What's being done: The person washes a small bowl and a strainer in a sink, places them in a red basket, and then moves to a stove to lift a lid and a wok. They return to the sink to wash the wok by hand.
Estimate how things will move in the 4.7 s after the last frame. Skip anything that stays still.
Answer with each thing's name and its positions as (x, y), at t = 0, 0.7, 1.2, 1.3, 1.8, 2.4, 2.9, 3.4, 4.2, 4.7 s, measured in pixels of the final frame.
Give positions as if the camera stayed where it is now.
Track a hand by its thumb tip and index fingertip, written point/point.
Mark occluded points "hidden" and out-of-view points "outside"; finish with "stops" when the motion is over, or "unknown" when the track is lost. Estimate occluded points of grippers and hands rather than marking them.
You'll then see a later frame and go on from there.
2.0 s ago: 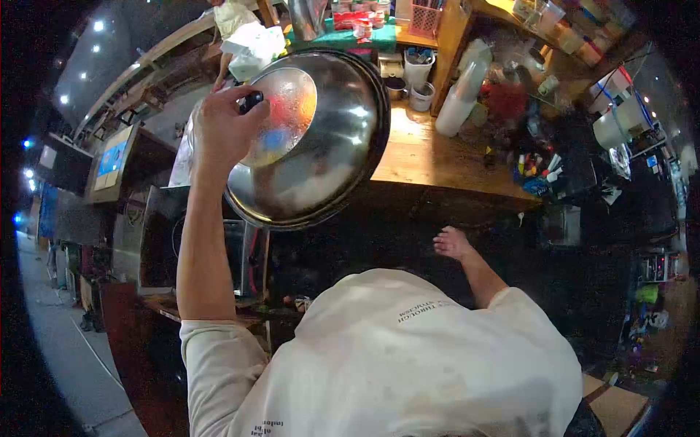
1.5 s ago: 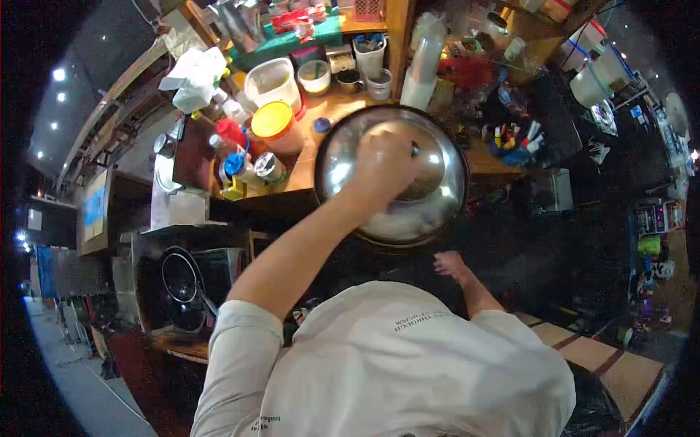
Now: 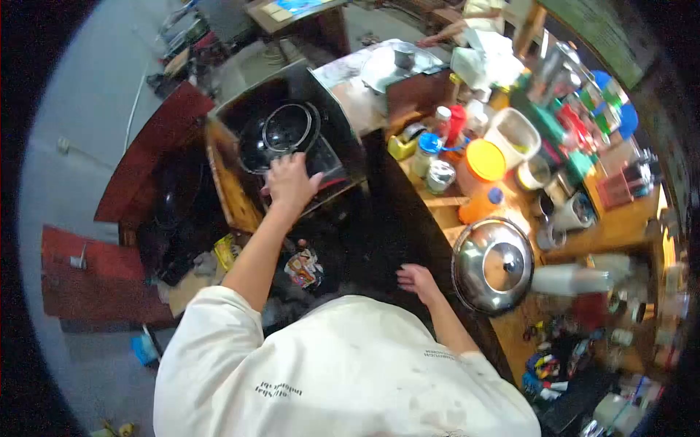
black two-handled wok: (278, 138) (241, 144) (210, 152) (194, 151) (158, 169) (149, 167) (143, 173) (142, 173) (134, 173) (134, 170)
long-handled metal strainer: (288, 128) (297, 130) (271, 125) (255, 112) (168, 160) (187, 182) stops
left hand: (323, 175)/(306, 163) (238, 195)/(237, 195) (180, 203)/(182, 193) (157, 206)/(161, 196) (118, 244)/(119, 237) (132, 226)/(132, 229) (100, 189)/(103, 191) (112, 166)/(113, 166) (110, 179)/(110, 181) (105, 178)/(106, 180)
right hand: (406, 266)/(402, 267) (289, 159)/(289, 164) (274, 155)/(273, 158) (256, 146)/(257, 152) (215, 154)/(218, 159) (197, 146)/(203, 152) (190, 153)/(196, 156) (188, 157)/(195, 158) (178, 161)/(179, 155) (178, 158)/(179, 154)

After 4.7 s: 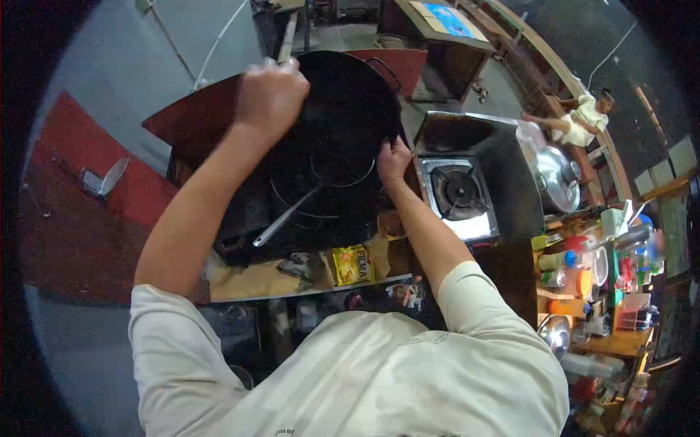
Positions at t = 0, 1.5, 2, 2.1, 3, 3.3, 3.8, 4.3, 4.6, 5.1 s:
domed steel lid with black knob: (555, 333) (555, 333) (555, 333) (555, 333) (555, 333) (554, 340) (553, 350) (565, 377) (525, 282) (321, 169)
black two-handled wok: (339, 114) (331, 106) (327, 103) (335, 95) (553, 268) (568, 389) outside outside (501, 418) (496, 396)
left hand: (290, 85)/(285, 88) (289, 99)/(280, 104) (280, 149)/(273, 152) (262, 161)/(257, 164) (384, 208)/(370, 195) (547, 316)/(547, 312) (563, 357)/(566, 353) (583, 374)/(582, 370) (563, 288)/(562, 277) (332, 141)/(325, 136)
right hand: (386, 138)/(385, 133) (386, 127)/(389, 109) (392, 127)/(393, 112) (397, 128)/(396, 116) (541, 314)/(539, 314) (544, 427)/(544, 426) outside outside (474, 430)/(474, 435) (475, 406)/(473, 412)

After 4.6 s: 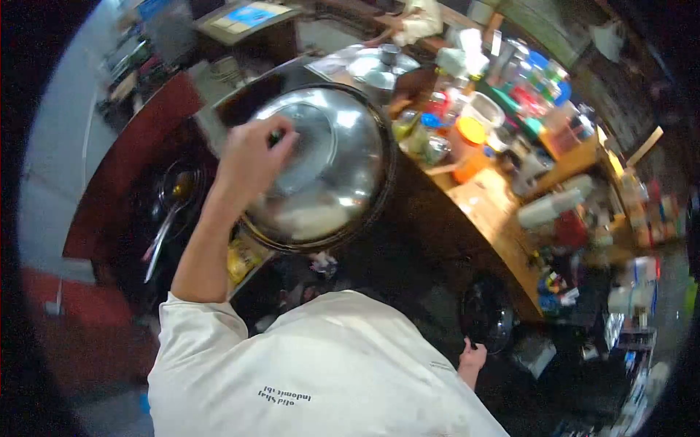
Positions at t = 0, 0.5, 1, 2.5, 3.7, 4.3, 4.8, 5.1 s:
domed steel lid with black knob: (313, 166) (159, 205) (174, 201) hidden hidden hidden hidden hidden
black two-handled wok: (487, 314) (459, 295) (465, 302) (522, 400) outside outside outside outside
left hand: (294, 137)/(288, 130) (137, 183)/(135, 183) (161, 174)/(154, 177) (512, 268)/(508, 265) (560, 400)/(558, 398) outside outside outside
right hand: (465, 342)/(472, 347) (442, 319)/(448, 325) (453, 339)/(454, 337) (507, 404)/(506, 403) outside outside outside outside

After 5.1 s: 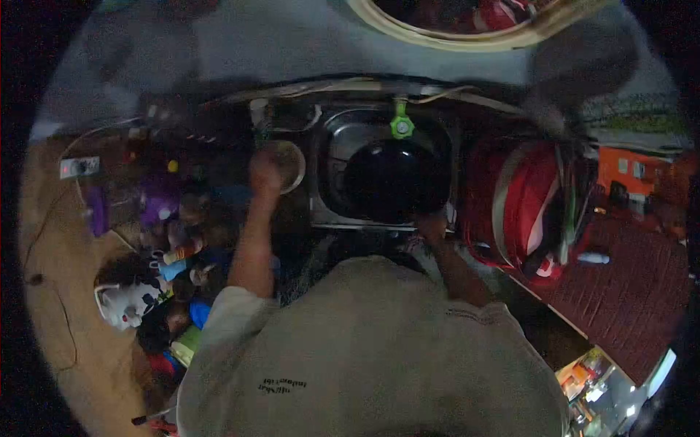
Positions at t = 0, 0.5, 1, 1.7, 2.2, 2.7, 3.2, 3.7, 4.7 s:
black two-handled wok: (394, 180) (397, 178) (400, 180) (400, 181) (404, 180) (406, 180) (411, 175) (407, 177) (401, 186)
small soapy sponge: (266, 162) (415, 192) (405, 195) (417, 177) (423, 163) (390, 172) (381, 171) (414, 199) (424, 198)
left hand: (279, 156)/(274, 152) (420, 187)/(420, 186) (406, 187)/(407, 187) (424, 167)/(424, 166) (420, 171)/(420, 162) (388, 176)/(386, 172) (387, 177)/(387, 173) (413, 196)/(414, 191) (422, 200)/(421, 201)
right hand: (418, 212)/(420, 212) (412, 222)/(418, 224) (409, 219)/(412, 224) (405, 221)/(409, 229) (409, 222)/(412, 229) (410, 221)/(414, 227) (411, 221)/(413, 228) (407, 223)/(410, 229) (399, 228)/(405, 233)

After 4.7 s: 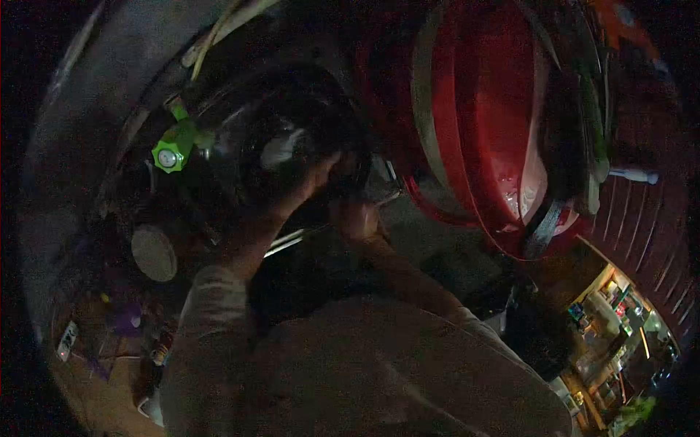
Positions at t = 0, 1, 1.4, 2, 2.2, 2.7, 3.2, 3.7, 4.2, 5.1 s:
black two-handled wok: (306, 158) (298, 143) (311, 149) (288, 222) (285, 198) (209, 241) (207, 234) (194, 178) (192, 184) (244, 198)
small soapy sponge: (337, 163) hidden hidden (190, 218) (215, 198) (143, 226) (140, 240) (147, 204) (115, 228) (141, 250)
left hand: (338, 166)/(340, 164) (313, 183)/(305, 171) (316, 211)/(308, 191) (206, 236)/(201, 226) (225, 213)/(218, 208) (154, 224)/(151, 219) (132, 247)/(138, 249) (133, 206)/(138, 189) (98, 222)/(110, 221) (135, 245)/(135, 244)
right hand: (331, 212)/(344, 212) (331, 193)/(335, 190) (317, 183)/(327, 180) (239, 206)/(277, 214) (233, 184)/(257, 185) (229, 172)/(258, 183) (257, 142)/(296, 167) (296, 143)/(293, 145) (354, 114)/(314, 117) (284, 186)/(324, 197)

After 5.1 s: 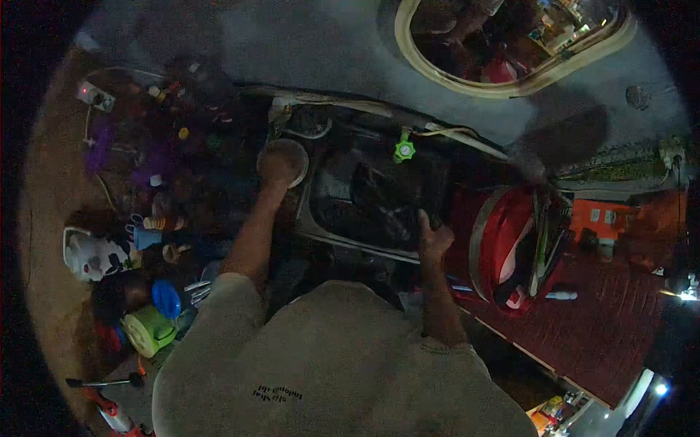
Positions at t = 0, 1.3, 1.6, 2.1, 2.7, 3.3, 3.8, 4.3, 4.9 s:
black two-handled wok: (392, 204) (370, 196) (365, 201) (359, 198) (355, 189) (359, 185) (348, 192) (353, 192) (357, 190)
dark scouring pad: hidden (313, 102) (337, 196) (357, 179) (352, 160) (357, 156) (350, 156) (344, 161) (333, 168)
left hand: (294, 153)/(289, 153) (325, 101)/(322, 100) (345, 203)/(346, 190) (357, 192)/(360, 181) (356, 166)/(356, 164) (357, 169)/(357, 166) (353, 169)/(353, 166) (348, 162)/(348, 161) (340, 168)/(343, 166)
right hand: (422, 215)/(428, 232) (405, 215)/(412, 215) (383, 221)/(394, 214) (379, 198)/(387, 199) (368, 207)/(384, 208) (378, 199)/(390, 196) (373, 211)/(381, 200) (374, 211)/(381, 205) (384, 204)/(392, 197)

